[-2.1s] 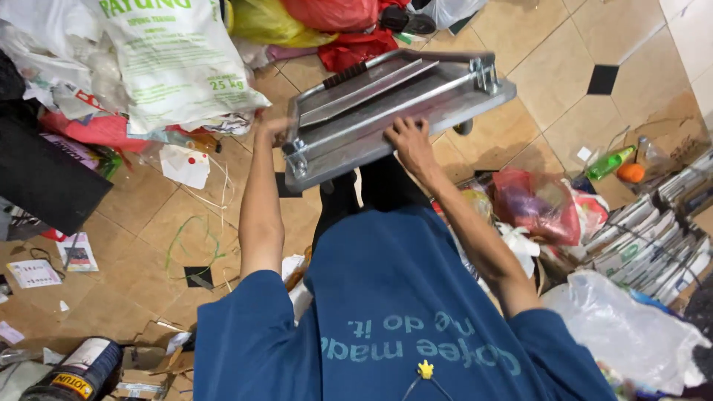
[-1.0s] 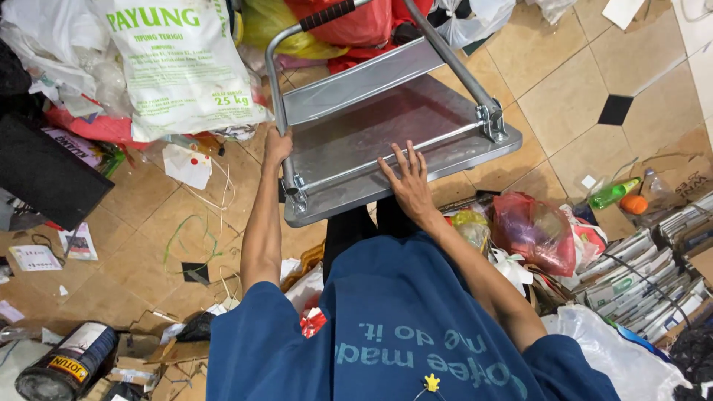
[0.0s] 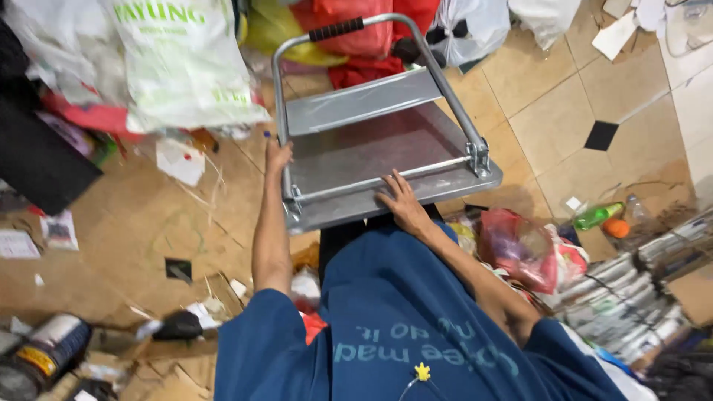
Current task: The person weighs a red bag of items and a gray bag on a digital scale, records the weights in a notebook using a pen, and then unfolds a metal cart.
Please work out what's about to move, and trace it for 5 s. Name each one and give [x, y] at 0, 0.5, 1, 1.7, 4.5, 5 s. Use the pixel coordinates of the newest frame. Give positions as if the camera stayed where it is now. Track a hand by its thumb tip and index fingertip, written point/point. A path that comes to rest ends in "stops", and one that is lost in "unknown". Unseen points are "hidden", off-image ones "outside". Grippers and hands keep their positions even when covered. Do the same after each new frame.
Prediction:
folding metal platform cart: [379, 139] [375, 160] [375, 170] [365, 157] hidden [384, 217]
left hand: [292, 150]/[289, 144] [298, 170]/[287, 164] [293, 158]/[286, 166] [277, 124]/[269, 132] unknown
right hand: [394, 213]/[377, 201] [428, 104]/[445, 102] [429, 118]/[434, 124] [430, 80]/[438, 80] unknown

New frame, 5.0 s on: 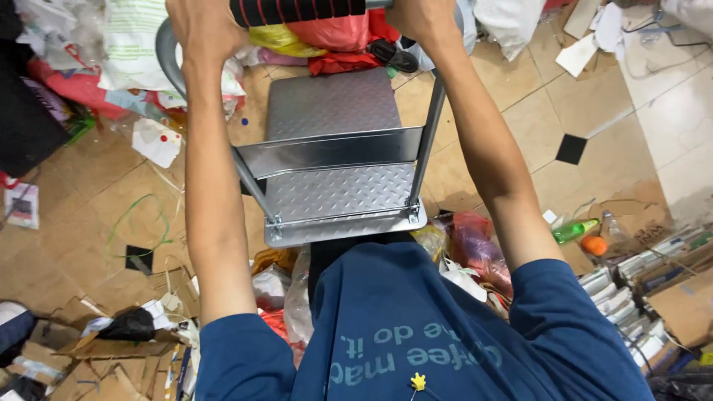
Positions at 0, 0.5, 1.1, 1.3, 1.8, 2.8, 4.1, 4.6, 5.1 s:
folding metal platform cart: [338, 156] [326, 167] [309, 172] [313, 179] [293, 188] [246, 194] [229, 218] [242, 223] [268, 213]
left hand: [232, 21]/[230, 13] [253, 28]/[246, 27] [257, 82]/[254, 82] [251, 97]/[252, 92] [242, 119]/[243, 115] [201, 213]/[207, 208] [144, 260]/[143, 250] [155, 245]/[157, 234] [180, 219]/[183, 205]

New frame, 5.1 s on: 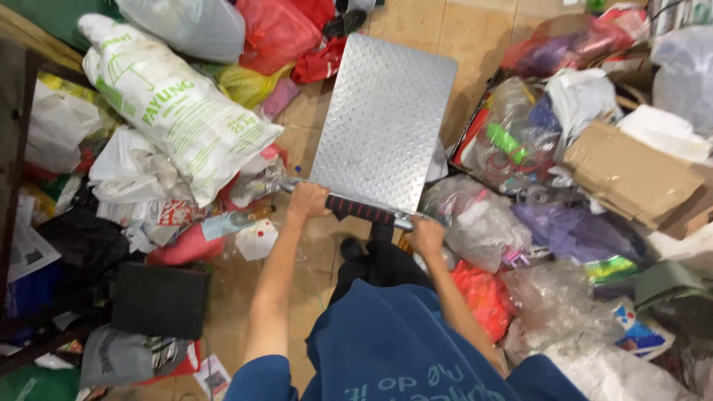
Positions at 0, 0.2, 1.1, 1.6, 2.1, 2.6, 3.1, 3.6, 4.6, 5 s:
folding metal platform cart: [382, 134] [384, 120] [369, 77] [391, 46] outside outside outside outside outside outside
left hand: [330, 210]/[323, 196] [321, 192]/[313, 180] [297, 126]/[299, 114] [332, 86]/[334, 78] [375, 45]/[375, 33] [420, 11]/[413, 1] outside outside outside outside
right hand: [411, 230]/[413, 221] [402, 214]/[404, 208] [368, 173]/[373, 166] [403, 136]/[410, 132] [447, 87]/[454, 82] [496, 45]/[499, 39] outside outside outside outside

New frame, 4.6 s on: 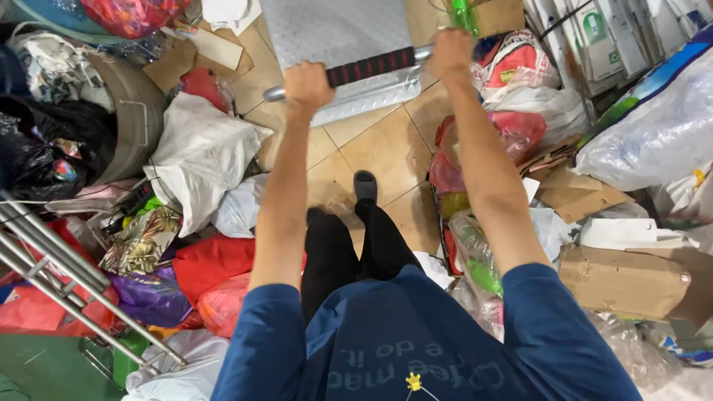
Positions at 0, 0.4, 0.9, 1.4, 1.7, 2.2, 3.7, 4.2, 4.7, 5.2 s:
folding metal platform cart: [343, 47] [359, 85] [361, 122] [377, 68] [387, 18] outside outside outside outside outside
left hand: [331, 84]/[321, 78] [351, 174]/[346, 168] [349, 182]/[349, 180] [353, 149]/[351, 144] [354, 111]/[348, 101] [341, 64]/[337, 55] outside outside outside outside
right hand: [435, 59]/[438, 52] [436, 173]/[445, 160] [448, 191]/[455, 185] [454, 148]/[460, 142] [456, 102]/[459, 93] [454, 62]/[455, 52] outside outside outside outside

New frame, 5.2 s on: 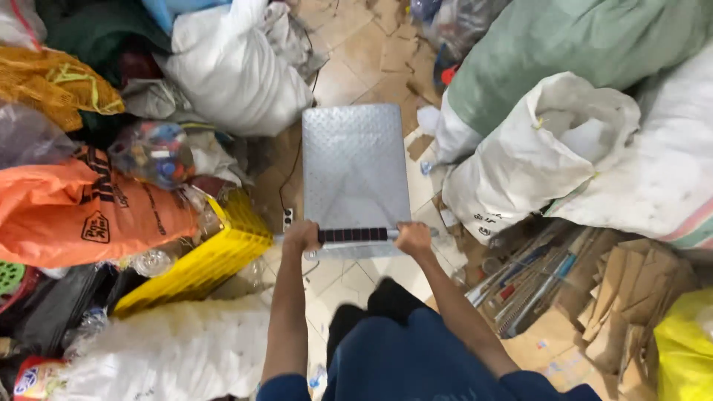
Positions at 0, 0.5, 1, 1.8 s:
folding metal platform cart: [355, 180] [348, 121] [345, 79] [362, 8]
left hand: [315, 240]/[312, 232] [313, 177]/[310, 172] [318, 122]/[317, 118] [376, 46]/[371, 46]
right hand: [397, 234]/[398, 226] [391, 182]/[392, 175] [398, 125]/[398, 124] [445, 33]/[447, 31]

